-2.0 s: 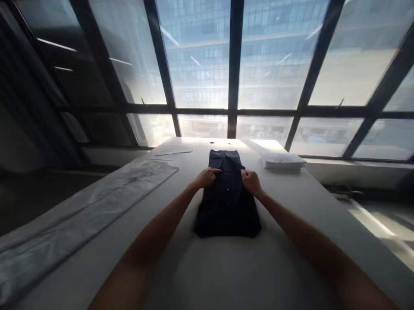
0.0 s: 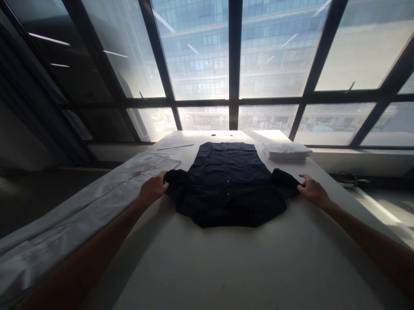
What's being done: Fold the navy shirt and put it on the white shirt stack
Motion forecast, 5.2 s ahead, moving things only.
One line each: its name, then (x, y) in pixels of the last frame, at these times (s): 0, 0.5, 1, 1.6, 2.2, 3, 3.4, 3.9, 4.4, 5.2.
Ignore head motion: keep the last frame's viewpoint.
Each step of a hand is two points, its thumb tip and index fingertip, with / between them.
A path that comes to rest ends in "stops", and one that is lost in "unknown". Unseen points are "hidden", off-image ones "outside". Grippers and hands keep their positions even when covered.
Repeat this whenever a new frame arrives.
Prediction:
left hand: (165, 182)/(166, 172) (218, 208)/(220, 200) (226, 216)/(231, 217) (238, 221)/(242, 201) (240, 221)/(245, 200) unknown
right hand: (299, 185)/(299, 175) (241, 212)/(240, 211) (241, 212)/(239, 217) (230, 190)/(226, 184) (237, 186)/(239, 177) (273, 172)/(277, 164) (258, 183)/(260, 173) (275, 174)/(274, 167) (267, 185)/(266, 174) (250, 199)/(245, 187)

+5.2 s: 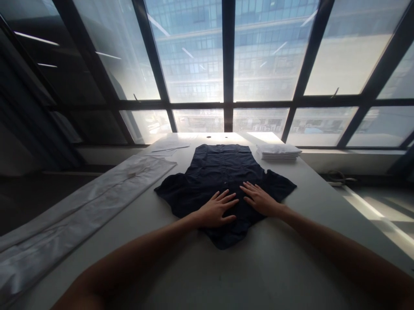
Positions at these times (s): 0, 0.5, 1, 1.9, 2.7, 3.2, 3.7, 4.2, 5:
navy button-up shirt: (224, 184) (225, 184) (225, 184) (226, 184) (226, 184) (226, 187) (226, 187) (226, 187) (226, 197)
left hand: (236, 220)/(241, 200) (219, 191)/(222, 183) (201, 186)/(202, 180) (208, 193)/(209, 182) unknown

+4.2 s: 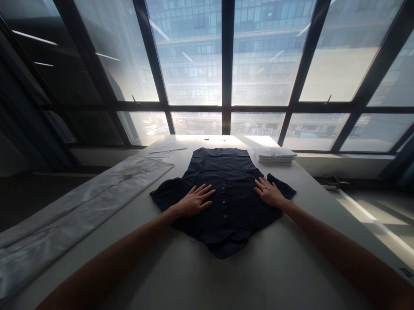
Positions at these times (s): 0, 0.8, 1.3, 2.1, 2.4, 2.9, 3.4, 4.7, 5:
navy button-up shirt: (223, 189) (223, 199) (224, 198) (224, 198) (224, 206) (224, 211) (224, 211) (225, 216) (225, 217)
left hand: (212, 204)/(216, 191) (223, 183)/(226, 176) (225, 182)/(225, 175) (202, 173)/(198, 168) (201, 178)/(196, 173) (221, 177)/(224, 169) (202, 170)/(200, 165) (220, 168)/(220, 164) (203, 163)/(201, 159)
right hand: (255, 189)/(255, 181) (223, 185)/(221, 174) (244, 175)/(247, 168) (244, 174)/(247, 168) (246, 180)/(248, 173) (222, 174)/(220, 167) (238, 169)/(239, 164) (223, 169)/(222, 164) (241, 163)/(242, 160)

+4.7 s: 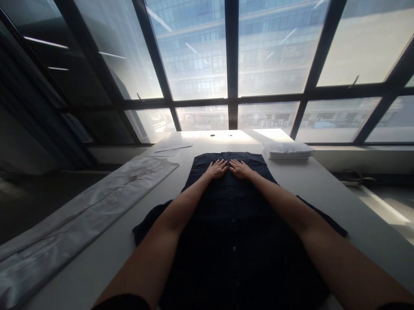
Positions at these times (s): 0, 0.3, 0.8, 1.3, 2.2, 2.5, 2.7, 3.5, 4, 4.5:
navy button-up shirt: (233, 217) (233, 218) (233, 220) (232, 217) (231, 197) (230, 182) stops
left hand: (227, 167)/(227, 161) (209, 161)/(207, 156) (223, 160)/(221, 156) (212, 183)/(214, 173) (205, 200)/(208, 186) (213, 182)/(212, 173) (229, 184)/(230, 175) (195, 190)/(198, 181) (188, 185)/(188, 177) (175, 186)/(169, 179)
right hand: (231, 168)/(229, 161) (249, 160)/(251, 156) (235, 160)/(237, 155) (244, 172)/(244, 164) (254, 194)/(254, 181) (250, 179)/(251, 169) (238, 179)/(238, 170) (263, 184)/(262, 175) (270, 180)/(270, 173) (275, 180)/(278, 171)

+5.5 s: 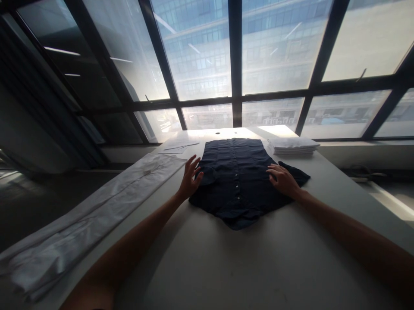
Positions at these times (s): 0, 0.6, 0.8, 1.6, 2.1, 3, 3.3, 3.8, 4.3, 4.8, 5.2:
left hand: (201, 172)/(200, 160) (204, 176)/(207, 169) (208, 173)/(208, 167) (215, 171)/(214, 164) (215, 174)/(210, 167) (217, 174)/(213, 166) (222, 178)/(221, 170) stops
right hand: (270, 176)/(264, 172) (269, 178)/(264, 171) (269, 178)/(265, 171) (269, 178)/(266, 172) (269, 178)/(266, 171) (269, 178)/(266, 171) (268, 178)/(266, 171) (268, 178)/(266, 170) (295, 163)/(294, 158) (292, 169)/(301, 172) (290, 160)/(289, 162)

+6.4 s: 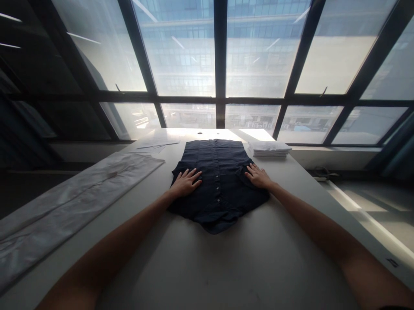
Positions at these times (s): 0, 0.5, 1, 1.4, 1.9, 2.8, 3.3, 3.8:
right hand: (245, 173)/(246, 167) (237, 174)/(241, 167) (233, 176)/(234, 167) (246, 170)/(249, 165) (234, 179)/(234, 170) stops

